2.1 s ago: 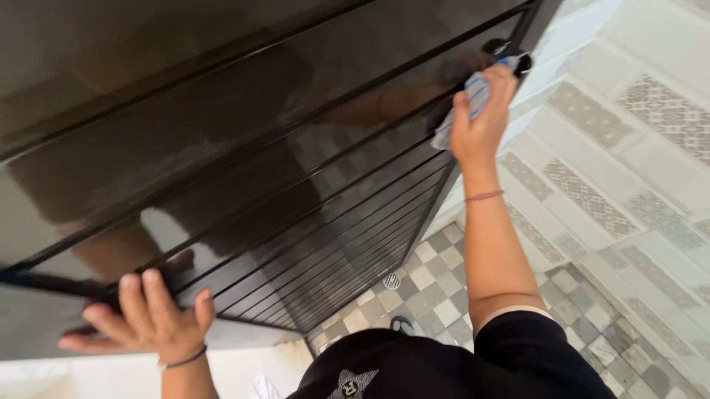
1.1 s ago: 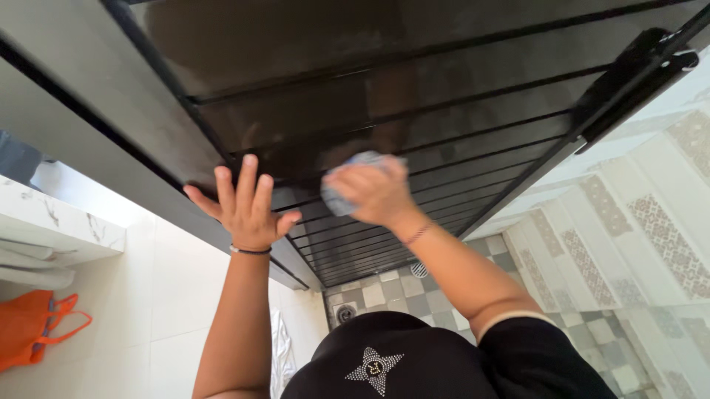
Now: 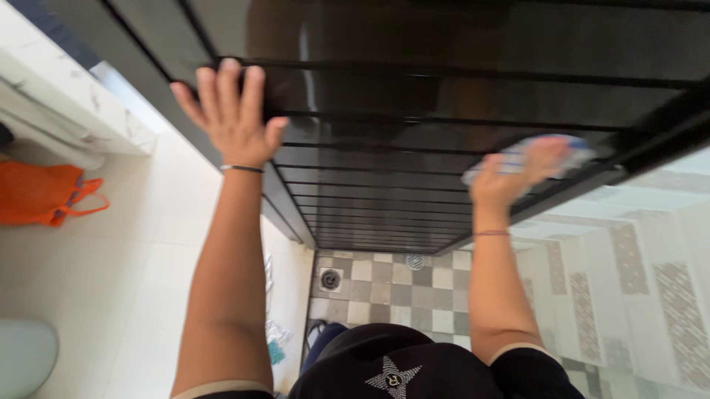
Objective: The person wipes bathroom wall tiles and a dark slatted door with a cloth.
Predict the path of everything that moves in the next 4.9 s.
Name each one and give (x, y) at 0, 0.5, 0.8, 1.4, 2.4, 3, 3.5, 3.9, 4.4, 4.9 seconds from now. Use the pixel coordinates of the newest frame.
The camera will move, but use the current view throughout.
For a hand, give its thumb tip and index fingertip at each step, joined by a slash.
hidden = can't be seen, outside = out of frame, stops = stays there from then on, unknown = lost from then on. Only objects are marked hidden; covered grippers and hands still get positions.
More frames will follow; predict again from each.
blue and grey striped cloth: (528, 161) (317, 159) (403, 152) (331, 142) (558, 147) (484, 147) (430, 161) (435, 171) (581, 182) (416, 162)
left hand: (284, 119)/(253, 71) (274, 141)/(266, 95) (277, 143)/(270, 98) (288, 149)/(283, 103) (265, 125)/(239, 83) (281, 156)/(255, 116) (275, 153)/(251, 115) (277, 150)/(256, 111) (291, 133)/(265, 92) (292, 155)/(233, 138)
right hand: (497, 152)/(546, 137) (273, 168)/(281, 145) (356, 145)/(401, 127) (288, 155)/(285, 129) (526, 141)/(573, 127) (458, 143)/(495, 129) (394, 161)/(407, 147) (418, 175)/(420, 159) (558, 183)/(570, 174) (371, 169)/(363, 152)

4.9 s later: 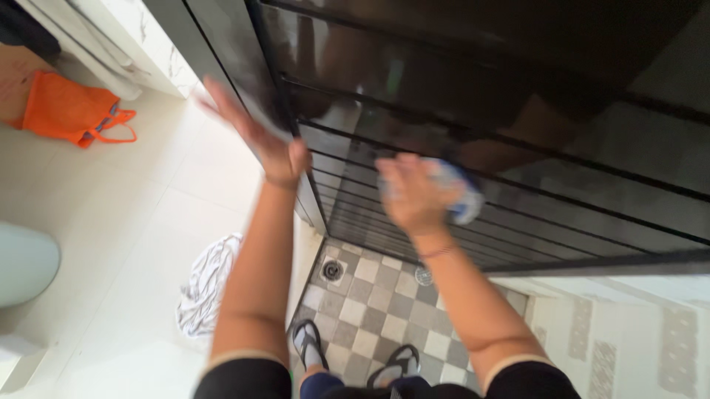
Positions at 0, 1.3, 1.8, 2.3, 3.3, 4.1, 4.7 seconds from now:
blue and grey striped cloth: (442, 188) (420, 201) (297, 148) (310, 152) (307, 170) (393, 209) (298, 176)
left hand: (300, 147)/(233, 114) (298, 182)/(278, 162) (294, 180)/(278, 160) (300, 182)/(280, 161) (301, 182)/(286, 161) (294, 184)/(277, 157) (236, 197)/(224, 171)
right hand: (389, 180)/(386, 160) (412, 198)/(414, 200) (283, 142)/(274, 138) (291, 154)/(280, 140) (283, 170)/(285, 155) (386, 205)/(395, 199) (291, 182)/(283, 168)

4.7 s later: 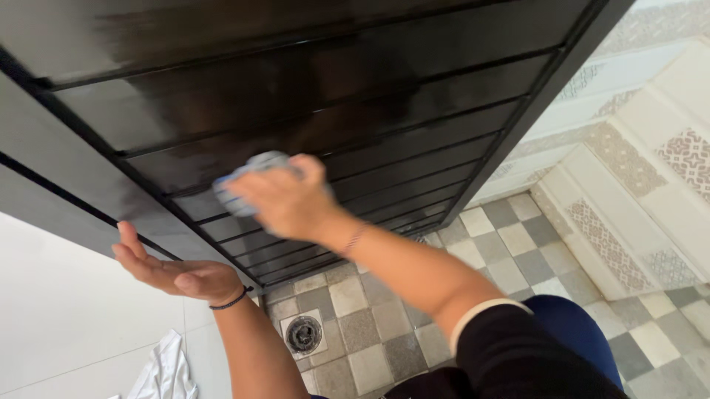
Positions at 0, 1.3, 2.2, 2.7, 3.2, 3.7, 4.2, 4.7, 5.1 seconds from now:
blue and grey striped cloth: (261, 183) (349, 146) (507, 90) (438, 120) (282, 203) (400, 172) (447, 151) (287, 229) (363, 207)
left hand: (177, 279)/(117, 249) (357, 153)/(345, 124) (547, 92)/(550, 63) (466, 119)/(475, 95) (301, 202)/(291, 183) (422, 170)/(424, 145) (480, 151)/(486, 127) (306, 231)/(298, 212) (379, 207)/(381, 184)
right hand: (254, 202)/(230, 183) (593, 100)/(573, 70) (563, 80)/(585, 59) (563, 102)/(581, 79) (525, 101)/(562, 91) (524, 102)/(576, 84) (539, 105)/(566, 89) (531, 107)/(566, 92) (525, 109)/(576, 87)

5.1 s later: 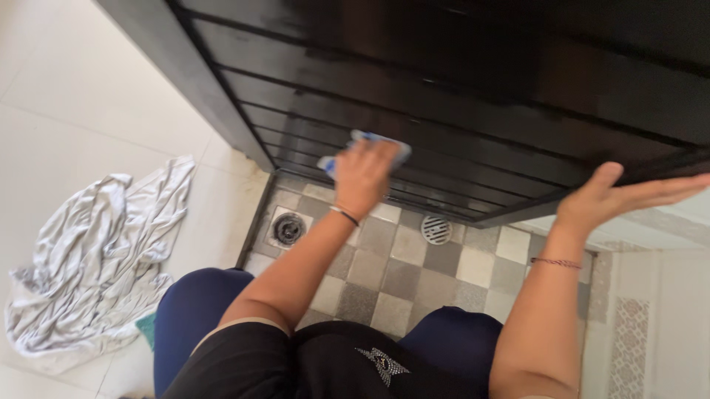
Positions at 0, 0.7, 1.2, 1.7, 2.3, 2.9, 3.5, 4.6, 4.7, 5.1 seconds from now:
blue and grey striped cloth: (364, 153) (340, 147) (294, 149) (449, 195) (291, 166) (290, 155) (418, 190) (333, 156) (302, 123) (200, 20)
left hand: (380, 164)/(396, 142) (357, 162)/(367, 141) (308, 161)/(305, 139) (468, 212)/(489, 193) (304, 183)/(307, 157) (305, 166)/(299, 146) (428, 192)/(436, 185) (213, 96)/(202, 25) outside (144, 6)/outside
right hand: (611, 171)/(693, 186) (590, 180)/(678, 187) (602, 176)/(682, 189) (595, 175)/(693, 193) (605, 180)/(666, 187) (614, 176)/(662, 190) (595, 188)/(674, 196) (349, 147)/(364, 113) (317, 117)/(345, 71) (166, 26)/outside

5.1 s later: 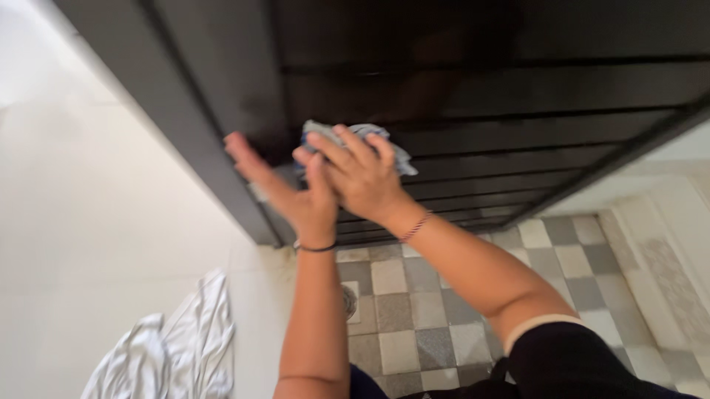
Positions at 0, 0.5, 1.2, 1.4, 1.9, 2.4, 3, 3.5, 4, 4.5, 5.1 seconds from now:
blue and grey striped cloth: (353, 150) (528, 145) (527, 139) (390, 130) (363, 112) (370, 116) (647, 106) outside (607, 50) (387, 53) outside
left hand: (315, 156)/(239, 143) (360, 190)/(328, 142) (364, 188)/(324, 140) (372, 187)/(320, 136) (370, 183)/(320, 137) (368, 179)/(307, 134) (364, 175)/(300, 135) (366, 177)/(301, 133) (368, 181)/(305, 136) (358, 178)/(297, 138) (355, 178)/(295, 135)
right hand: (320, 165)/(304, 146) (503, 143)/(519, 129) (500, 142)/(521, 122) (372, 139)/(354, 130) (331, 131)/(314, 98) (340, 136)/(307, 111) (609, 106)/(650, 68) outside (610, 30)/outside (367, 58)/(328, 23) outside

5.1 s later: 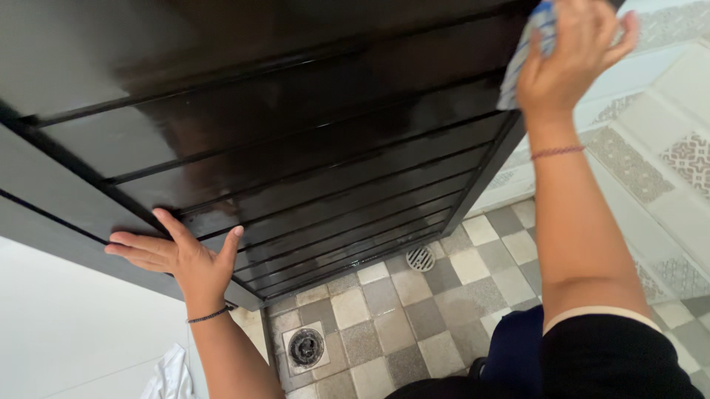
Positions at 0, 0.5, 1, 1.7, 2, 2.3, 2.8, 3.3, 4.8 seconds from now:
blue and grey striped cloth: (530, 53) (417, 69) (176, 192) (476, 104) (509, 99) (444, 147) (206, 238) (361, 185) (344, 226)
left hand: (239, 232)/(156, 210) (244, 227)/(159, 210) (234, 233)/(152, 214) (228, 230)/(148, 216) (227, 229)/(149, 215) (232, 234)/(156, 210) (222, 252)/(133, 239) (221, 246)/(152, 220) (221, 235)/(168, 214)
right hand: (537, 24)/outside (416, 49)/(431, 14) (142, 205)/(99, 194) (472, 92)/(481, 71) (523, 82)/(534, 61) (444, 135)/(450, 121) (175, 248)/(154, 231) (371, 183)/(349, 166) (351, 223)/(327, 204)

